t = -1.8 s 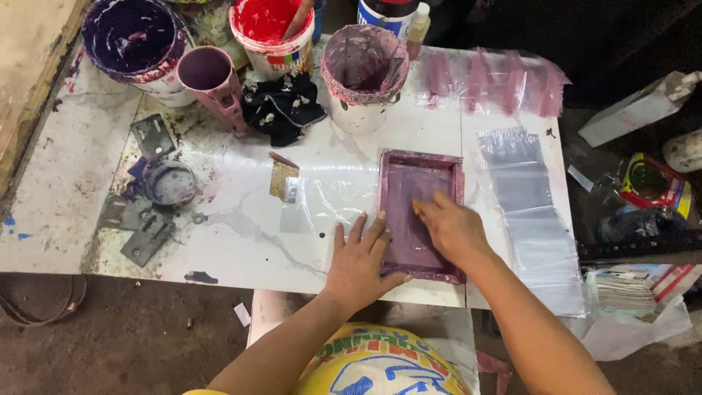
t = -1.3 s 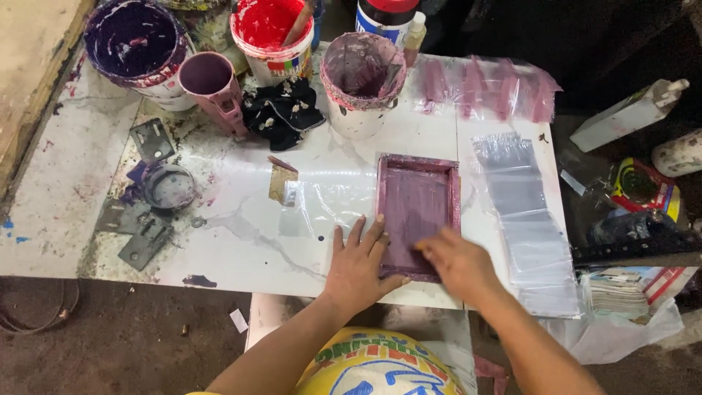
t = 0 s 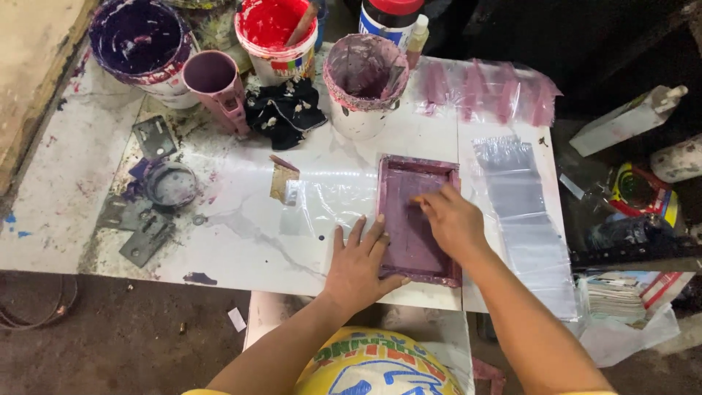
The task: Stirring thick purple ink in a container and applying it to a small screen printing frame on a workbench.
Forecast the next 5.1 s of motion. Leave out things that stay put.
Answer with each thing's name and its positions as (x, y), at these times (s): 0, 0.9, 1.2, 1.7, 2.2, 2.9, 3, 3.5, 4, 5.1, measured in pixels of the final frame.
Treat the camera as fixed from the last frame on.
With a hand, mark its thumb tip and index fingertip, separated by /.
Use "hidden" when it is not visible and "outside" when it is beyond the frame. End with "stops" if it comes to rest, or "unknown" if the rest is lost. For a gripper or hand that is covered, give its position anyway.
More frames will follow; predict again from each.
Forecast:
yellow squeegee: (420, 200) (424, 246) (433, 185) (423, 249) (428, 181) (420, 257) (422, 249) (416, 187) (415, 258) (419, 254)
right hand: (421, 205)/(422, 201) (427, 250)/(422, 248) (434, 189)/(434, 186) (424, 257)/(421, 249) (429, 185)/(430, 180) (422, 262)/(420, 259) (423, 250)/(421, 249) (418, 194)/(415, 190) (422, 266)/(416, 263) (422, 265)/(414, 259)

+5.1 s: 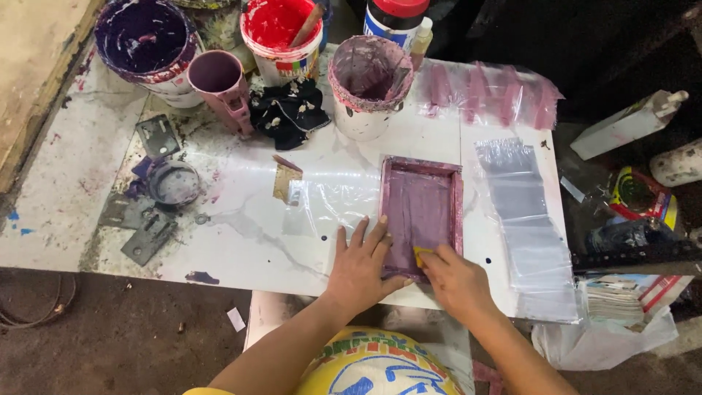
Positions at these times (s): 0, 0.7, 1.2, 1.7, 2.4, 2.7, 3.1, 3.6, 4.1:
yellow squeegee: (422, 256) (424, 198) (423, 256) (412, 187) (429, 203) (426, 185) (422, 252) (425, 180) (417, 250)
right hand: (425, 266)/(418, 261) (424, 206)/(421, 198) (424, 261)/(420, 259) (413, 192)/(411, 188) (433, 209)/(431, 204) (426, 191)/(424, 186) (426, 261)/(420, 258) (424, 184)/(424, 181) (422, 259)/(416, 255)

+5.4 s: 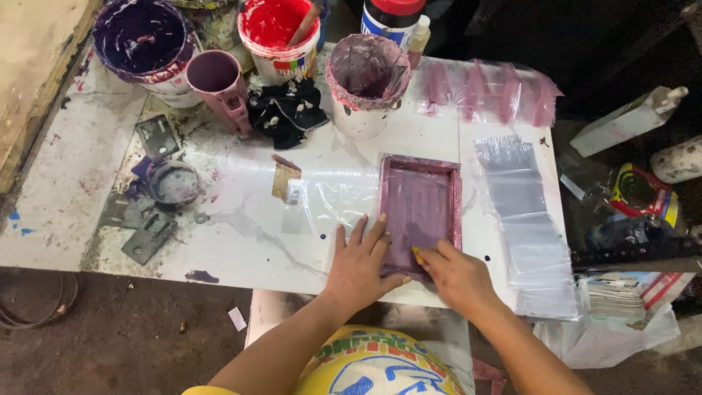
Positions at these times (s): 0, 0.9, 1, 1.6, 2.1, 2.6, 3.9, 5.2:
yellow squeegee: (419, 255) (421, 238) (422, 252) (434, 245) (420, 260) (408, 240) (419, 247) (422, 181)
right hand: (425, 262)/(420, 258) (424, 249)/(418, 242) (422, 265)/(417, 257) (434, 250)/(436, 246) (423, 262)/(421, 259) (412, 244)/(412, 241) (426, 251)/(421, 249) (425, 185)/(425, 181)

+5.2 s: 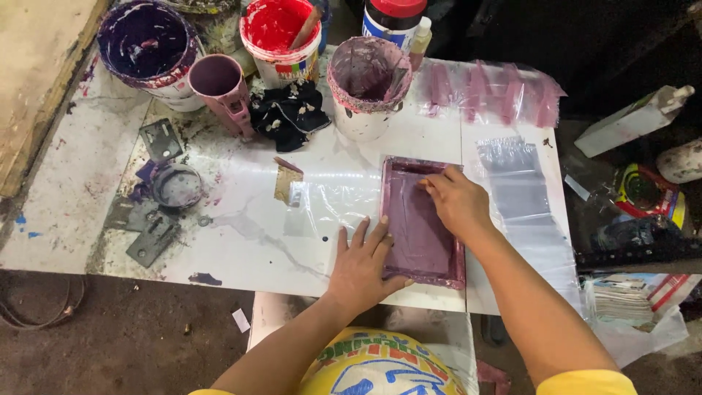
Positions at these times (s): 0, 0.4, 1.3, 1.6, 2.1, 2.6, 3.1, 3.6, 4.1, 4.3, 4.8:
yellow squeegee: (424, 183) (422, 222) (407, 177) (412, 216) (427, 188) (419, 242) (425, 197) (418, 238) (420, 268) (420, 270) (427, 273)
right hand: (427, 187)/(427, 183) (426, 232)/(422, 229) (409, 181)/(410, 179) (417, 219)/(414, 220) (429, 194)/(429, 189) (423, 252)/(417, 249) (427, 202)/(428, 196) (422, 248)/(418, 245) (427, 283)/(418, 268) (425, 286)/(417, 271) (468, 275)/(474, 253)

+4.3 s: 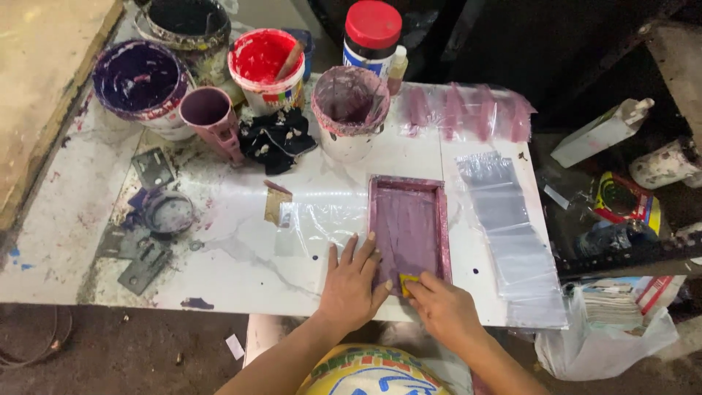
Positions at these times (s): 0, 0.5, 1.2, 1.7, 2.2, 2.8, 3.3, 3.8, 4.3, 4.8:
small purple screen printing frame: (408, 237) (410, 237) (410, 238) (411, 238) (412, 238) (413, 237) (464, 217) (485, 217) (396, 242) (345, 256)
yellow squeegee: (409, 283) (415, 286) (415, 286) (415, 286) (415, 286) (415, 286) (470, 275) (484, 279) (404, 302) (346, 313)
left hand: (389, 282)/(380, 253) (393, 283)/(381, 255) (357, 264)/(335, 225) (339, 250)/(322, 226) (330, 245)/(327, 225) (328, 244)/(327, 225) (329, 244)/(328, 225) (331, 247)/(321, 227) (351, 276)/(349, 254) (294, 279)/(297, 265)
right hand: (415, 298)/(407, 284) (455, 286)/(459, 264) (455, 281)/(461, 259) (442, 265)/(453, 262) (440, 266)/(451, 261) (445, 267)/(452, 259) (489, 259)/(491, 254) (510, 264)/(512, 259) (434, 274)/(438, 261) (384, 300)/(389, 277)

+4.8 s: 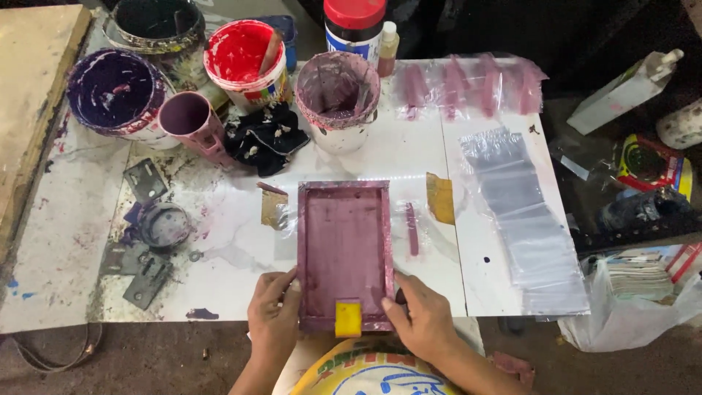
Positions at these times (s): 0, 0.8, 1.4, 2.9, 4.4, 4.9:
small purple screen printing frame: (346, 256) (369, 238) (367, 235) (363, 243) stops
yellow squeegee: (348, 318) (372, 293) (370, 292) (368, 305) stops
left hand: (294, 285)/(298, 269) (323, 266)/(325, 253) (323, 268)/(320, 252) (330, 263)/(322, 253) (326, 263)/(319, 253) (325, 265)/(319, 253)
right hand: (388, 300)/(392, 275) (410, 283)/(415, 256) (409, 287)/(414, 256) (444, 245)/(442, 226) (426, 211)/(425, 212) (431, 211)/(430, 213)

